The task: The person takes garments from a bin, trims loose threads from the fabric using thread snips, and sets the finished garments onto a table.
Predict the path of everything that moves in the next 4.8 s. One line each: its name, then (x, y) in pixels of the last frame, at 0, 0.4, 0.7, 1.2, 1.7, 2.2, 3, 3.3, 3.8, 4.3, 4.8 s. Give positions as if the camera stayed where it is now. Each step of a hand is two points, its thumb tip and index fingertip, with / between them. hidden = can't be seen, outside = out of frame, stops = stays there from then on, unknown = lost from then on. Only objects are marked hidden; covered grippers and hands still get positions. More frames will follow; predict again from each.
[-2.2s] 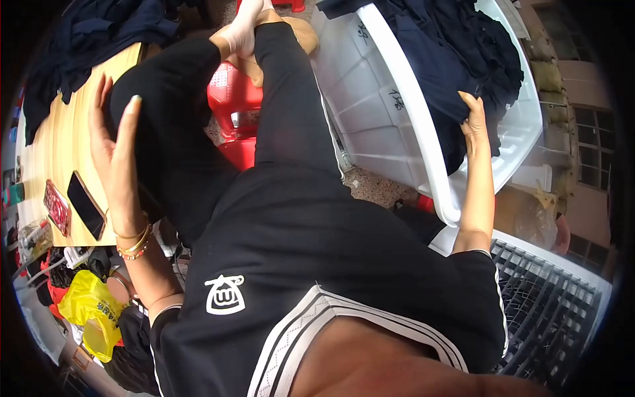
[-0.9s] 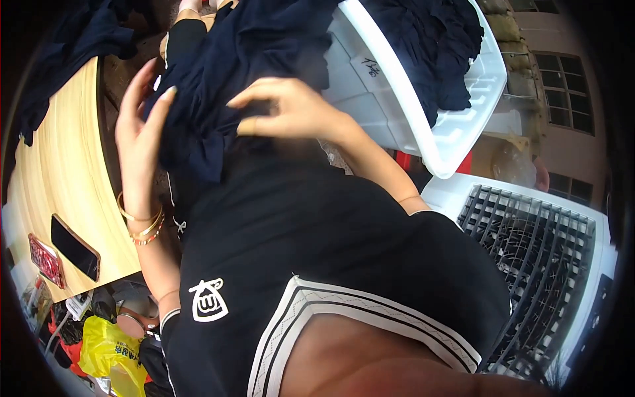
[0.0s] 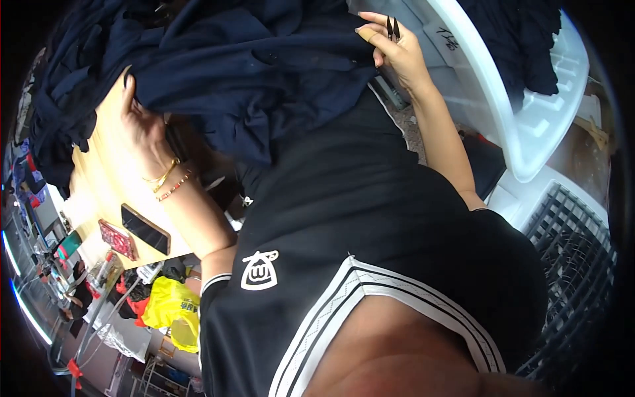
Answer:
black thread snips: (393, 31) (369, 46) (378, 63) (372, 51) (320, 53) (239, 70) (258, 119) (273, 71) (261, 69) (259, 93) (265, 115)
navy garment: (258, 74) (264, 81) (285, 77) (282, 77) (207, 66) (199, 89) (225, 76) (228, 81) (226, 87) (226, 89) (227, 82)
left hand: (128, 78)/(133, 69) (181, 58)/(171, 48) (267, 73)/(275, 51) (255, 66)/(262, 58) (212, 83)/(220, 71) (217, 86)/(227, 74) (246, 83)/(249, 68) (247, 88)/(236, 67) (249, 91)/(235, 64) (224, 80)/(252, 74) (255, 88)/(262, 79)
right hand: (367, 31)/(363, 15) (340, 58)/(337, 40) (360, 67)/(359, 61) (355, 60)/(353, 53) outside (247, 78)/(226, 55) (269, 124)/(256, 115) (276, 84)/(257, 67) (270, 77)/(252, 62) (273, 99)/(254, 88) (281, 116)/(259, 106)

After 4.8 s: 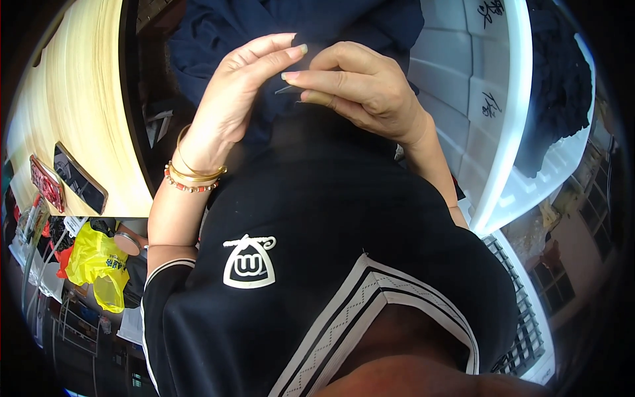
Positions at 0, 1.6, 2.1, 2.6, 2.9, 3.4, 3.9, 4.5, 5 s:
black thread snips: (292, 90) (431, 16) (446, 6) (397, 37) (368, 80) (408, 77) (392, 68) (356, 52) (333, 74)
navy garment: (298, 40) outside (53, 54) hidden hidden hidden hidden hidden hidden
navy garment: hidden hidden (327, 44) (301, 41) (297, 49) (294, 43) (338, 57) (305, 54) (304, 64)
left hand: (291, 48)/(302, 39) outside unknown
right hand: (308, 99)/(293, 78) (422, 25)/outside (438, 13)/outside (368, 41)/(395, 8) (356, 96)/(367, 70) (386, 88)/(400, 81) (462, 30)/(465, 12) (347, 57)/(354, 18) (337, 90)/(329, 66)

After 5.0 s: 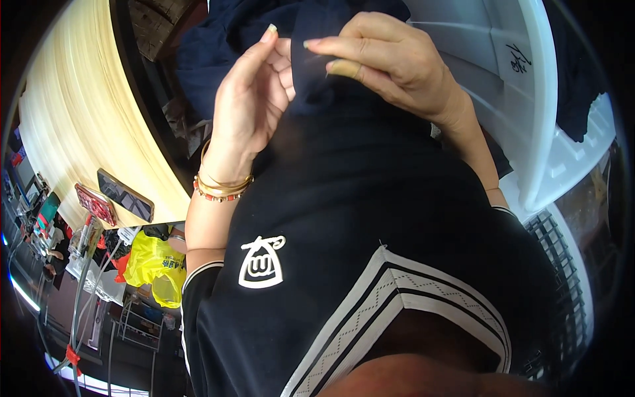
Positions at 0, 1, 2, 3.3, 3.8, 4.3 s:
black thread snips: (327, 57) (331, 44) (354, 40) hidden outside hidden
navy garment: (298, 55) (299, 61) (298, 54) outside hidden hidden
left hand: (269, 32)/(303, 39) (307, 55)/(318, 42) (305, 54)/(312, 42) (273, 10)/outside unknown
right hand: (338, 71)/(320, 50) (338, 52)/(326, 26) (352, 51)/(338, 26) (390, 10)/outside (377, 4)/outside (393, 4)/outside

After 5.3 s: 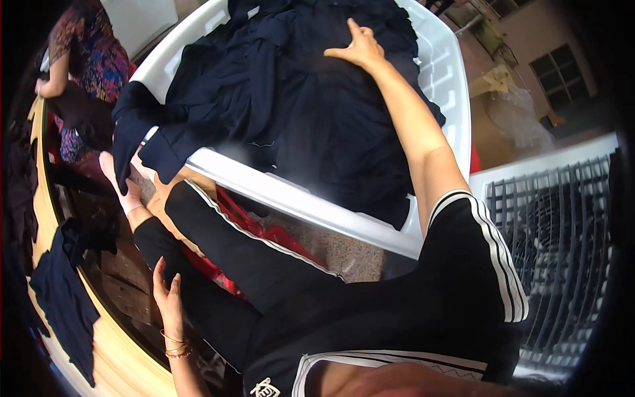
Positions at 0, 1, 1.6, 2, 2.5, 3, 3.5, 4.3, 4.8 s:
navy garment: (317, 109) (337, 110) (289, 161) (265, 199) (184, 254) (195, 281) (191, 254) (238, 265) (238, 265)
navy garment: hidden hidden hidden hidden hidden hidden hidden (345, 81) (356, 90)
left hand: (175, 276)/(161, 258) (182, 265)/(174, 252) (199, 229)/(239, 196) (239, 316)/(280, 310) outside/(182, 383) outside/(188, 375) (178, 331)/(157, 312) (199, 309)/(199, 296) (212, 274)/(209, 253)
right hand: (327, 54)/(352, 20) (361, 97)/(361, 86) (295, 287)/(299, 258) (270, 367)/(269, 356) outside outside (257, 213)/(246, 203) (347, 31)/(380, 13) (372, 59)/(378, 56)

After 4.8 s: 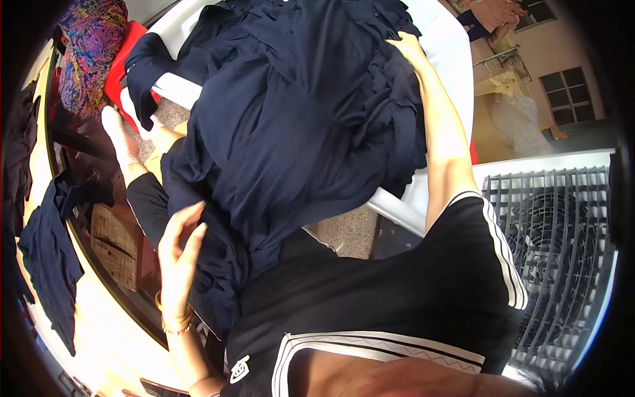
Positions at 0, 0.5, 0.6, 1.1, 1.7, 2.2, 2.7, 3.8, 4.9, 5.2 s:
black thread snips: hidden hidden hidden (223, 320) (207, 260) (175, 268) (181, 268) (182, 255) (187, 262) (185, 268)
navy garment: (362, 69) (328, 127) (270, 155) (180, 252) (201, 277) (197, 281) (203, 289) (201, 288) (202, 306) (198, 312)
left hand: (203, 229)/(202, 208) (197, 229)/(212, 195) (161, 233)/(204, 199) (108, 289)/(116, 266) (160, 299)/(147, 289) (156, 285)/(159, 273) (162, 286)/(170, 279) (172, 291)/(170, 275) (174, 293)/(170, 277) (184, 294)/(176, 284)
right hand: (382, 42)/(388, 40) (361, 144)/(368, 128) (290, 234)/(288, 202) (201, 324)/(190, 316) (203, 277)/(181, 260) (184, 281)/(166, 261) (194, 268)/(167, 266) (186, 267)/(162, 249) (185, 286)/(177, 271) (160, 276)/(165, 272)

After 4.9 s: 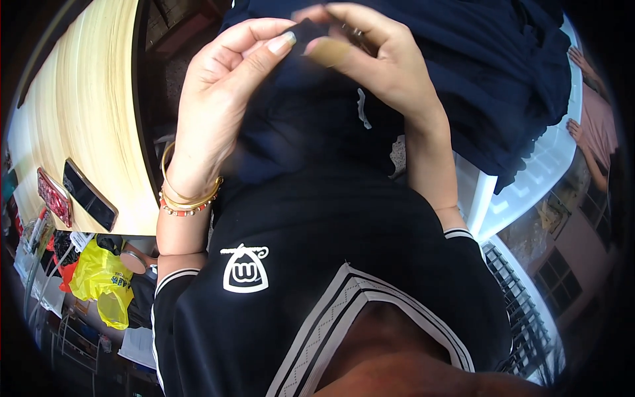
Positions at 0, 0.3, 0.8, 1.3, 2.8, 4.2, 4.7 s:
black thread snips: (353, 34) (354, 36) (354, 39) (312, 55) (449, 56) (331, 150) (523, 127)
navy garment: hidden hidden hidden hidden (349, 74) (413, 2) (413, 2)
navy garment: (303, 94) (303, 96) (302, 105) (307, 102) (96, 59) (88, 44) hidden
navy garment: (496, 84) (496, 84) (496, 84) (496, 84) (496, 84) (519, 100) outside
left hand: (281, 45)/(294, 25) (267, 64)/(269, 46) (254, 49)/(260, 13) (269, 50)/(268, 5) unknown
right hand: (311, 52)/(311, 30) outside/(357, 7) (332, 50)/(327, 2) (321, 65)/(309, 29) (425, 44)/(442, 21) (318, 179)/(312, 167) (502, 94)/(543, 83)

